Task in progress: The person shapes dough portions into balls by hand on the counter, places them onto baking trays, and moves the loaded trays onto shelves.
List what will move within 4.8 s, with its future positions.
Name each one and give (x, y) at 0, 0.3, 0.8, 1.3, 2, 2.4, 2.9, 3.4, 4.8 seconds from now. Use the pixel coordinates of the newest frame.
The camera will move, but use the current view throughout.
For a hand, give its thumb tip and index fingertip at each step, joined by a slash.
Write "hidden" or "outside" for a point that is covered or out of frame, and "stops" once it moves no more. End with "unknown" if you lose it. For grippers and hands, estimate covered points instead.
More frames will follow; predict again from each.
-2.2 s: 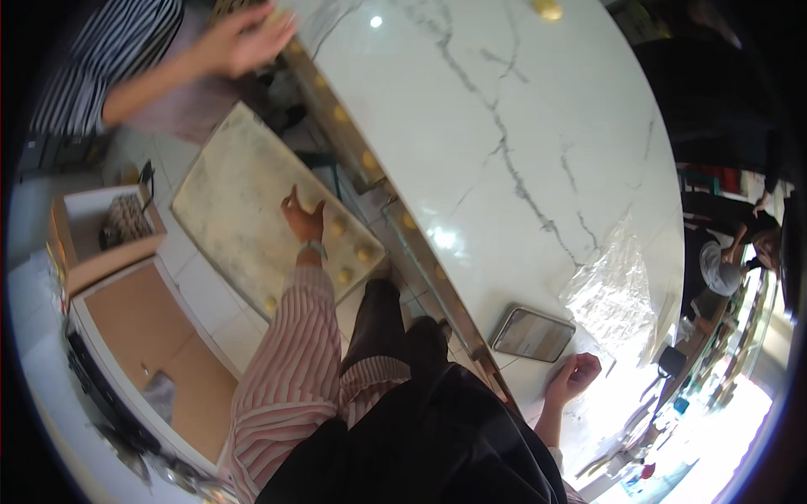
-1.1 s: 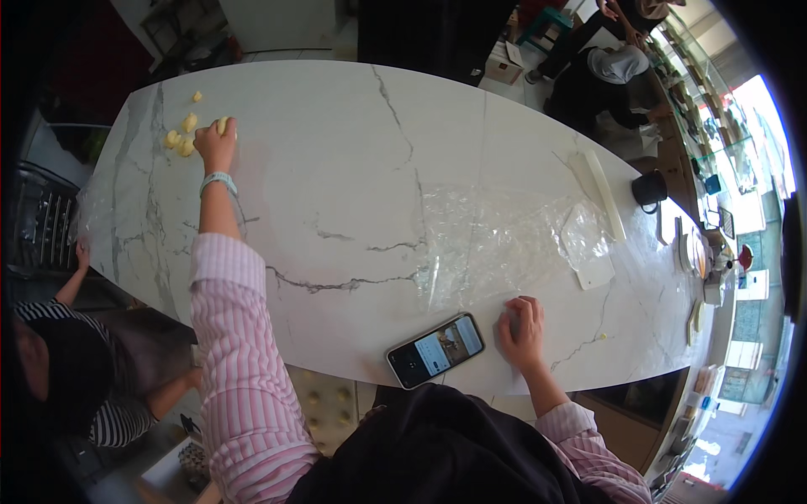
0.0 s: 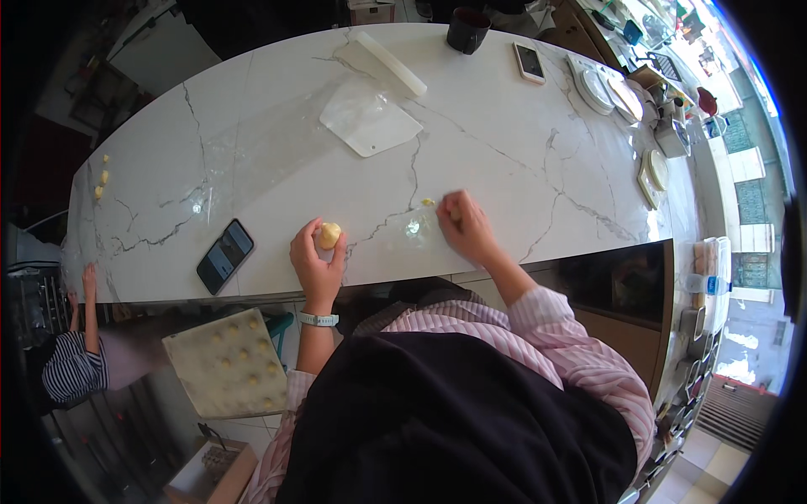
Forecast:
round yellow dough ball: (454, 214) (464, 212) (481, 210) (497, 207) (481, 199) (482, 200) (483, 201) (479, 215) (250, 295)
left hand: (342, 234)/(320, 221) (348, 230)/(326, 215) (347, 235)/(320, 219) (354, 237)/(322, 215) (371, 254)/(333, 217) (365, 254)/(325, 221) (363, 251)/(325, 222) (362, 250)/(319, 223) (235, 295)/(239, 283)
right hand: (449, 201)/(460, 194) (457, 170)/(463, 165) (456, 200)/(463, 194) (484, 196)/(493, 188) (470, 183)/(481, 157) (465, 178)/(465, 158) (468, 183)/(479, 158) (471, 207)/(475, 191) (472, 227)/(461, 198)

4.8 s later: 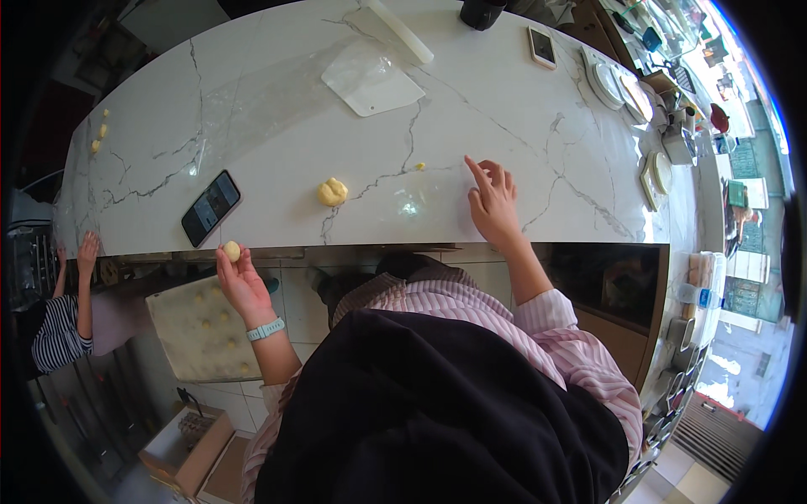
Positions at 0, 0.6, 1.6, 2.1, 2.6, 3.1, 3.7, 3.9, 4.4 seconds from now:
round yellow dough ball: (232, 251) (230, 272) (225, 354) (226, 370) stops
yellow dough portion: (333, 192) (333, 192) hidden hidden hidden hidden (493, 198) (490, 192) (483, 179)
left hand: (217, 249)/(223, 238) (216, 267)/(223, 255) (275, 340)/(271, 343) (243, 365)/(242, 372) (244, 368)/(238, 376) (276, 339)/(267, 342) (281, 286)/(275, 282) (286, 303)/(282, 299) (291, 297)/(285, 292)
right hand: (466, 199)/(458, 169) (477, 153)/(486, 125) (513, 155)/(524, 149) (541, 140)/(552, 149) (541, 138)/(554, 140) (504, 137)/(511, 134) (481, 181)/(490, 177) (468, 137)/(476, 129) (476, 157)/(496, 129)

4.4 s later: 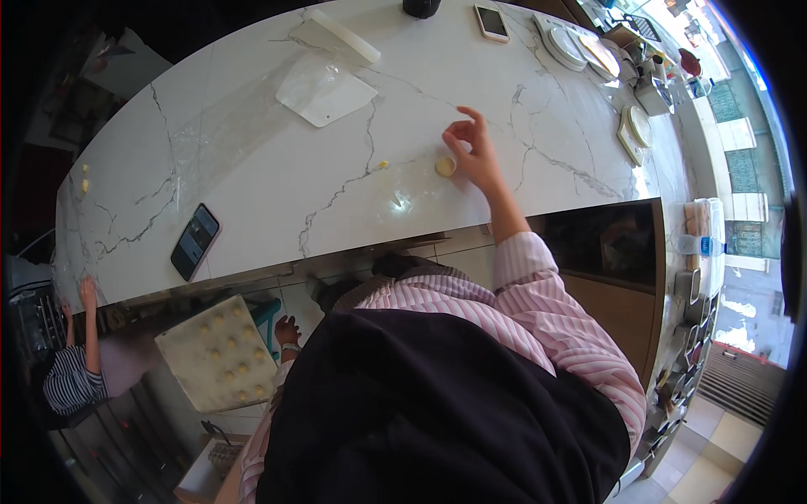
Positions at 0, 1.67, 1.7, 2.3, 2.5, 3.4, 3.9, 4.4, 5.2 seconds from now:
yellow dough portion: (445, 165) hidden hidden (338, 202) (214, 291) (195, 343) (189, 339) stops
left hand: (295, 314)/(288, 310) (395, 261)/(394, 248) (398, 251)/(396, 236) (356, 203)/(345, 183) (235, 283)/(217, 279) (203, 339)/(196, 340) (252, 343)/(238, 336) (318, 364)/(308, 357) (317, 373)/(310, 373)
right hand: (436, 145)/(452, 113) (438, 150)/(449, 135) (425, 149)/(435, 134) (471, 178)/(482, 167) (383, 178)/(385, 163) (289, 221)/(284, 214) (267, 248)/(258, 243) (379, 190)/(401, 146) (269, 225)/(241, 205)

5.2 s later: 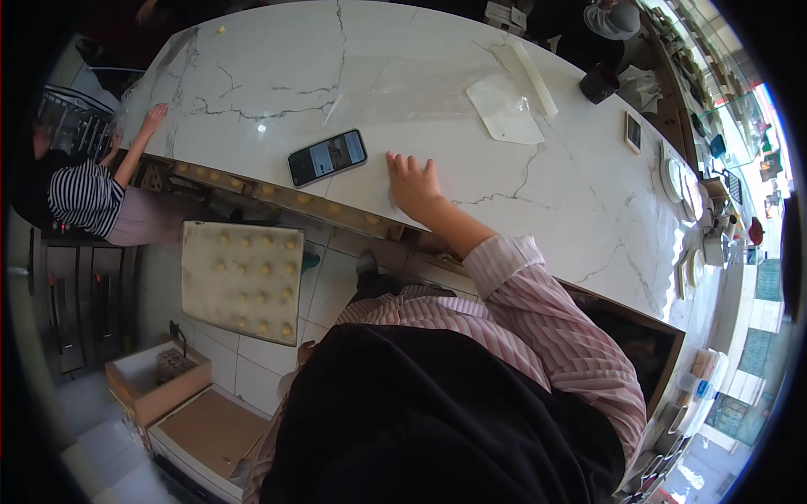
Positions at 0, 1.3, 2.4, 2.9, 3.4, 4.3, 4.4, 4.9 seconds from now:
smartphone with lit screen: (328, 157) (329, 155) (272, 149) stops
left hand: (322, 339)/(313, 335) (323, 178)/(304, 126) (246, 214)/(225, 224) (325, 347)/(317, 347) (253, 243)/(265, 246) (223, 196)/(234, 198) stops
right hand: (398, 185)/(385, 152) (509, 231)/(512, 201) (567, 271)/(541, 257) (559, 258)/(537, 256) (479, 227)/(484, 256) (265, 199)/(273, 214) (261, 192)/(269, 207) (255, 179)/(268, 190)

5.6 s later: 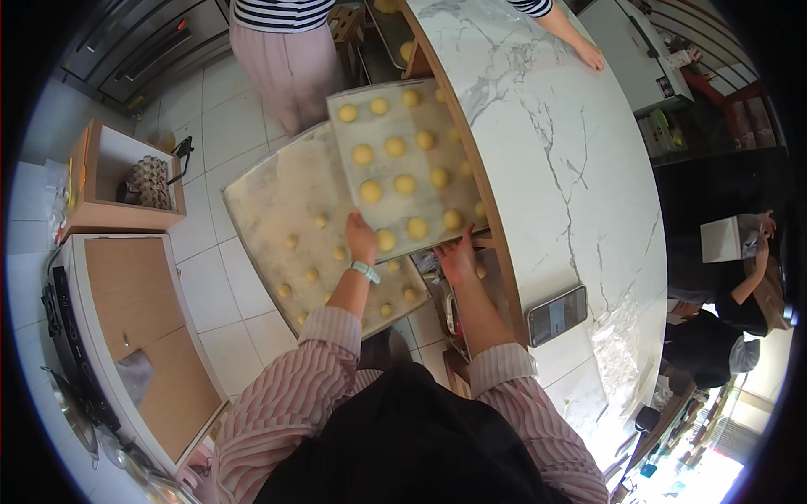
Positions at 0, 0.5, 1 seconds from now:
baking tray full of dough balls: (403, 166) (339, 197) (281, 302)
left hand: (359, 205)/(367, 210) (238, 268)/(247, 268) (192, 391)/(185, 380)
right hand: (472, 219)/(454, 222) (463, 218)/(447, 218) (411, 308)/(391, 303)

